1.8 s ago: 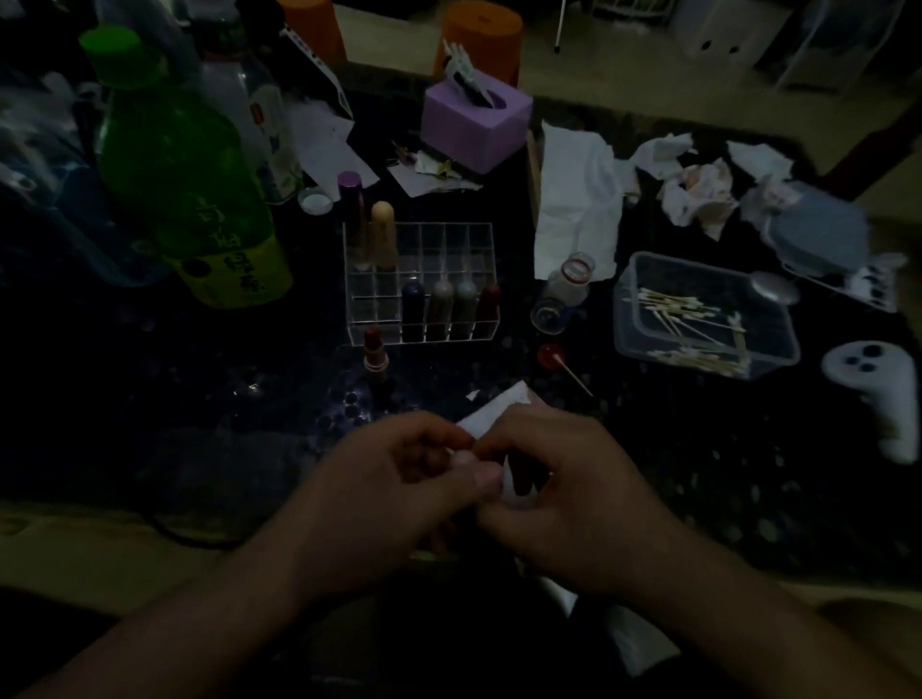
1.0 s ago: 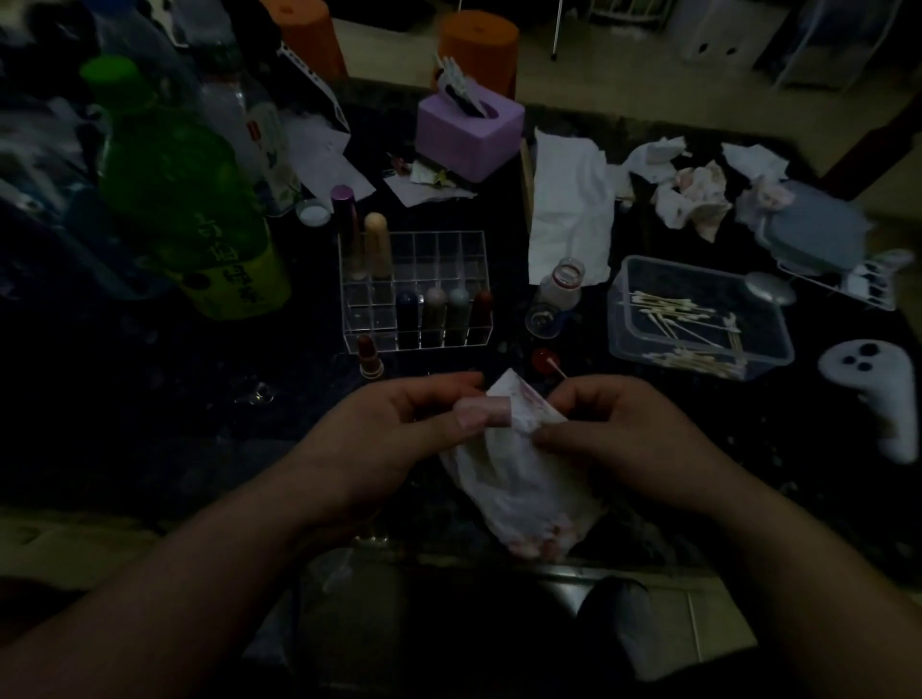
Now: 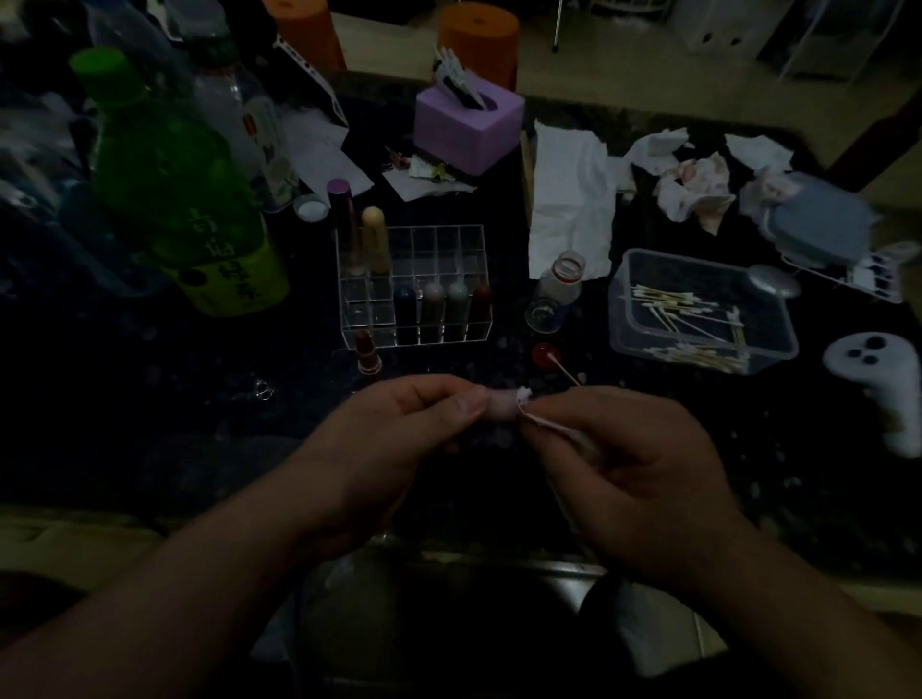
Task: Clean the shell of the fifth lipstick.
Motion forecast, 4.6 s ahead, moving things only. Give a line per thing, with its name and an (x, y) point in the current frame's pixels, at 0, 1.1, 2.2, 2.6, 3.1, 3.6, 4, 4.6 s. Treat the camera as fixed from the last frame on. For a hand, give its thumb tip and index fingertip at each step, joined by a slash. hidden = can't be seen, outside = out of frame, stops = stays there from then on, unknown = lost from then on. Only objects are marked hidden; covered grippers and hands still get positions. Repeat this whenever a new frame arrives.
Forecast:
pink lipstick cap: (494, 404) (478, 412) (459, 430) (455, 405) (474, 419) (475, 396) (480, 399) (477, 391)
stained white tissue: (569, 444) (515, 441) (516, 463) (542, 553) (551, 521) (544, 531) (543, 527) (556, 531)
left hand: (481, 402)/(514, 419) (477, 368)/(464, 479) (474, 361)/(445, 475) (488, 395)/(470, 443) (491, 472)/(476, 428) (502, 399)/(490, 429) (480, 422)/(485, 394) (486, 403)/(496, 402)
right hand: (528, 422)/(511, 404) (488, 429)/(473, 431) (486, 443)/(447, 420) (493, 424)/(457, 443) (489, 442)/(464, 406) (493, 436)/(464, 410) (490, 418)/(463, 402) (510, 434)/(471, 426)

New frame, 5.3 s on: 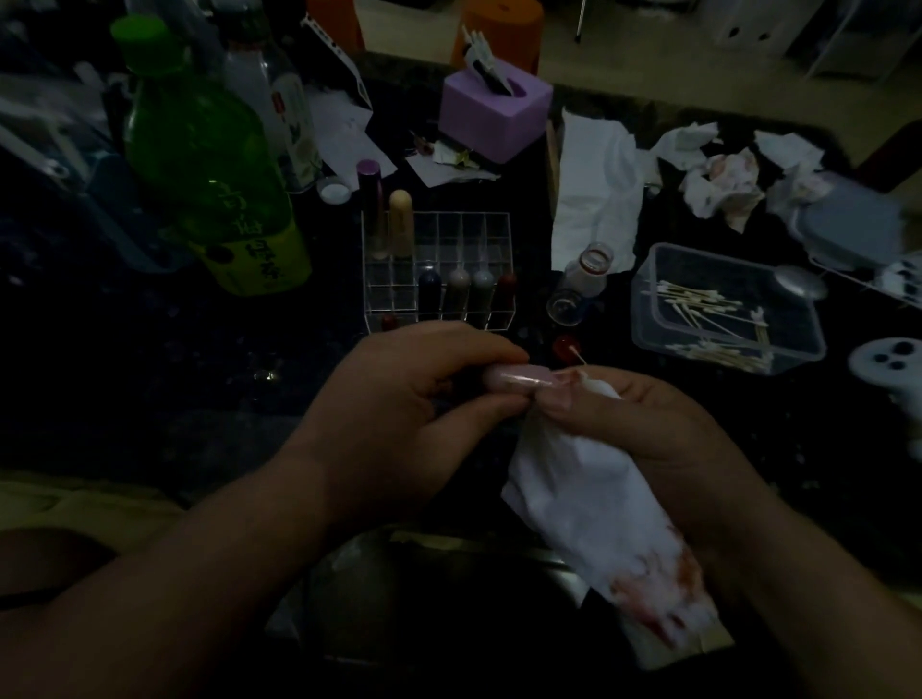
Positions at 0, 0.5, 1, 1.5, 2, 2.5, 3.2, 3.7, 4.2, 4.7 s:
pink lipstick cap: (520, 379) (505, 382) (481, 369) (479, 392) (490, 372) (482, 389) (478, 407) (478, 385) (493, 362) (508, 346)
stained white tissue: (602, 512) (587, 508) (614, 461) (559, 451) (530, 450) (541, 446) stops
cotton swab: (579, 356) (579, 356) (579, 356) (579, 356) (579, 356) (583, 357) (577, 338) (574, 322) (580, 313) (610, 320)
left hand: (518, 398)/(528, 360) (525, 390)/(530, 393) (492, 365)/(511, 371) (498, 405)/(508, 382) (481, 372)/(507, 393) (483, 374)/(495, 404) (498, 403)/(495, 409) (480, 374)/(507, 395) (480, 344)/(503, 368) (508, 349)/(534, 354)
right hand: (537, 396)/(497, 379) (532, 403)/(519, 411) (621, 397)/(574, 342) (560, 386)/(587, 411) (532, 388)/(553, 397) (594, 374)/(603, 380) (594, 337)/(591, 330) (591, 317)/(581, 317) (599, 303)/(589, 312) (638, 320)/(625, 323)

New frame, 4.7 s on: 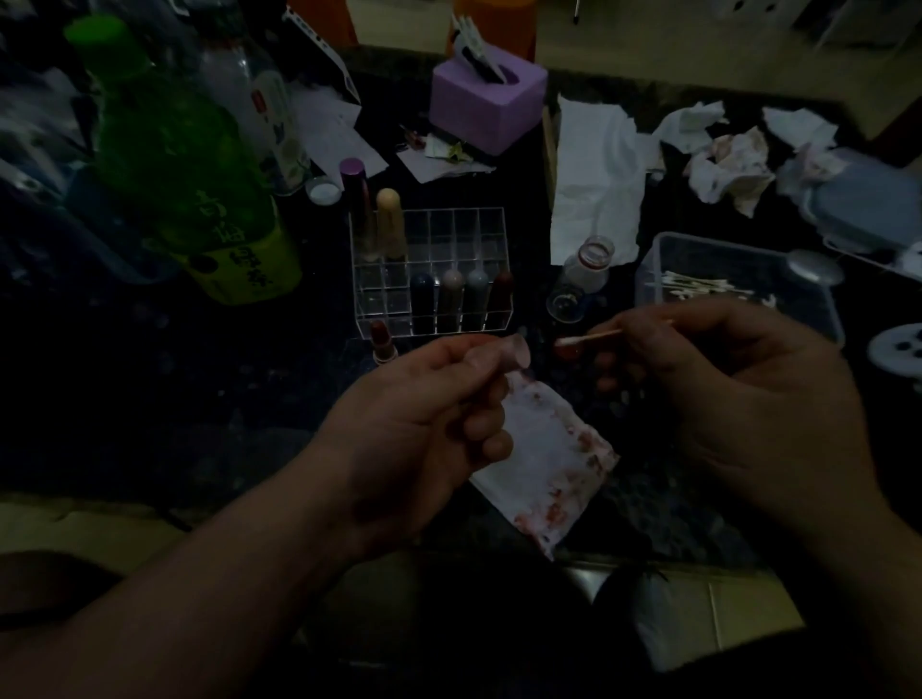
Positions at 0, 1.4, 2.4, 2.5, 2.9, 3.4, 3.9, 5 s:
pink lipstick cap: (501, 353) (504, 363) (514, 373) (521, 383) (507, 373) (512, 377) (522, 388) (515, 386)
cotton swab: (602, 334) (565, 366) (558, 387) (559, 384) (552, 399) (558, 404) (560, 385) (570, 398)
left hand: (501, 357)/(530, 361) (506, 378)/(535, 354) (498, 378)/(526, 357) (504, 378)/(524, 373) (510, 382)/(516, 351) (510, 398)/(531, 347) (516, 396)/(530, 378) (517, 417)/(540, 369)
right hand: (639, 323)/(625, 327) (597, 365)/(596, 370) (572, 396)/(568, 412) (571, 390)/(563, 399) (557, 404)/(569, 434) (561, 407)/(574, 438) (566, 387)/(558, 393) (574, 399)/(567, 417)

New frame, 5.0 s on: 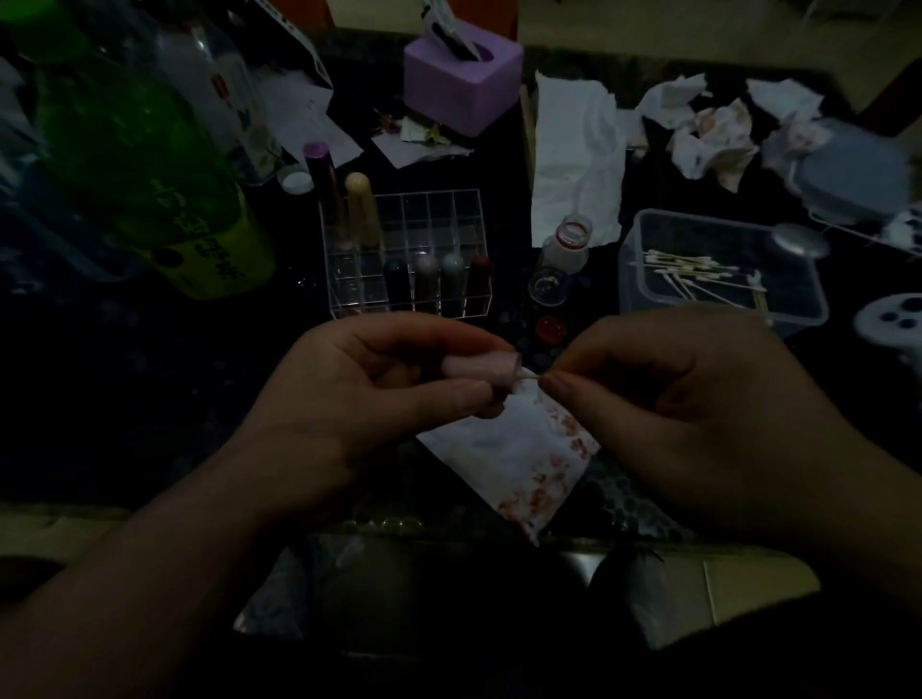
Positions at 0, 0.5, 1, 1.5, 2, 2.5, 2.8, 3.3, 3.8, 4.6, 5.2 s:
pink lipstick cap: (481, 369) (484, 373) (478, 370) (471, 391) (351, 428) (310, 365) (317, 360) stops
cotton swab: (532, 378) (524, 398) (521, 396) (524, 400) (519, 343) (476, 339) (473, 347) (496, 306) (524, 317) (518, 344) (519, 343)
open pink lipstick with red tip: (347, 329) (347, 329) (347, 329) (347, 329) (347, 329) (347, 329) (347, 329) (342, 269) (487, 301) (516, 310) (512, 309)
left hand: (484, 400)/(507, 350) (474, 404)/(496, 365) (476, 403)/(489, 343) (471, 415)/(488, 374) (375, 419)/(381, 412) (348, 364)/(338, 343) (388, 367)/(363, 333) (394, 319)/(375, 300) (491, 371)/(514, 349) (512, 391)/(520, 354) (501, 370)/(527, 347)
right hand: (544, 380)/(538, 399) (532, 392)/(559, 433) (533, 394)/(546, 431) (532, 398)/(554, 439) (528, 339)/(538, 384) (489, 346)/(489, 380) (486, 352)/(480, 385) (504, 312)/(503, 349) (550, 327)/(543, 357) (543, 348)/(549, 383) (544, 344)/(540, 375)

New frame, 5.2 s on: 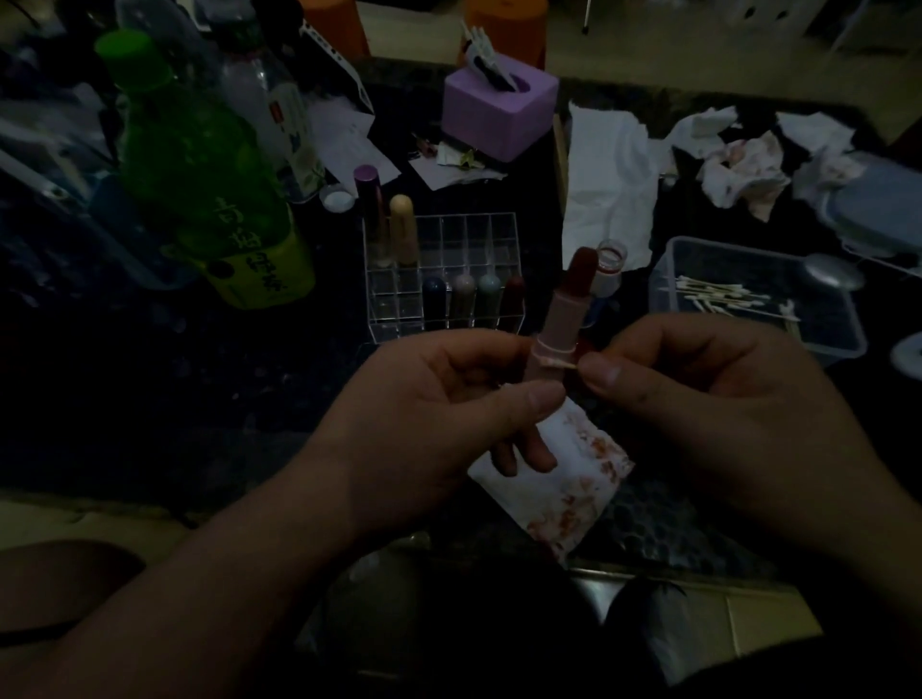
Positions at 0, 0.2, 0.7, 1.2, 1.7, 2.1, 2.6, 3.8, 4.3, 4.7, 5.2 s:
cotton swab: (568, 365) (556, 367) (566, 371) (549, 371) (544, 373) (557, 385) (551, 380) (543, 392) (544, 383) (534, 390) (541, 395)
open pink lipstick with red tip: (559, 331) (552, 333) (554, 335) (551, 337) (548, 340) (544, 349) (545, 346) (536, 365) (537, 363) (539, 363) (530, 366)
left hand: (549, 391)/(572, 369) (570, 411)/(532, 374) (552, 392)/(578, 360) (563, 413)/(573, 375) (555, 413)/(540, 378) (572, 419)/(573, 390) (560, 421)/(542, 377) (579, 435)/(556, 407) (568, 438)/(569, 401) (554, 435)/(537, 400) (574, 452)/(570, 421)
right hand: (594, 367)/(587, 397) (588, 370)/(581, 403) (593, 368)/(584, 391) (576, 370)/(579, 381) (575, 370)/(568, 386) (588, 382)/(583, 400) (583, 380)/(583, 402) (579, 395)/(584, 404) (579, 388)/(588, 393) (573, 404)/(585, 404) (584, 404)/(593, 407)

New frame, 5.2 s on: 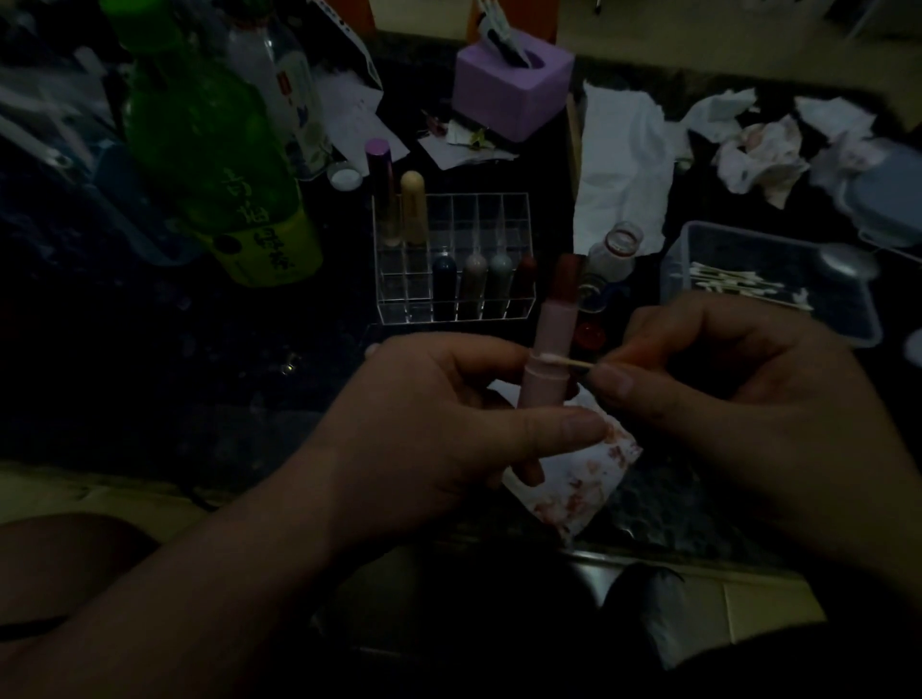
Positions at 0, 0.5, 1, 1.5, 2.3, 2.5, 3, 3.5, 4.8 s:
stained white tissue: (572, 467) (572, 467) (572, 467) (572, 467) (516, 439) (515, 459) (601, 498) (562, 398) hidden
cotton swab: (578, 363) (568, 355) (666, 327) (602, 339) (605, 342) (606, 343) (606, 343) hidden hidden
open pink lipstick with red tip: (552, 343) (558, 341) (499, 306) (506, 337) (476, 336) (494, 358) (559, 386) (514, 349) (575, 382)
left hand: (596, 430)/(589, 400) (565, 428)/(569, 380) (524, 362)/(507, 331) (516, 389)/(507, 371) (494, 377)/(491, 372) (511, 396)/(504, 382) (557, 446)/(558, 411) (527, 385)/(517, 376) (564, 444)/(561, 398)
right hand: (606, 383)/(614, 386) (586, 371)/(588, 387) (664, 345)/(677, 357) (612, 346)/(617, 349) (525, 389)/(556, 387) (522, 405)/(552, 409) (557, 410)/(504, 423) (568, 358)/(584, 381) (562, 409)/(571, 389)

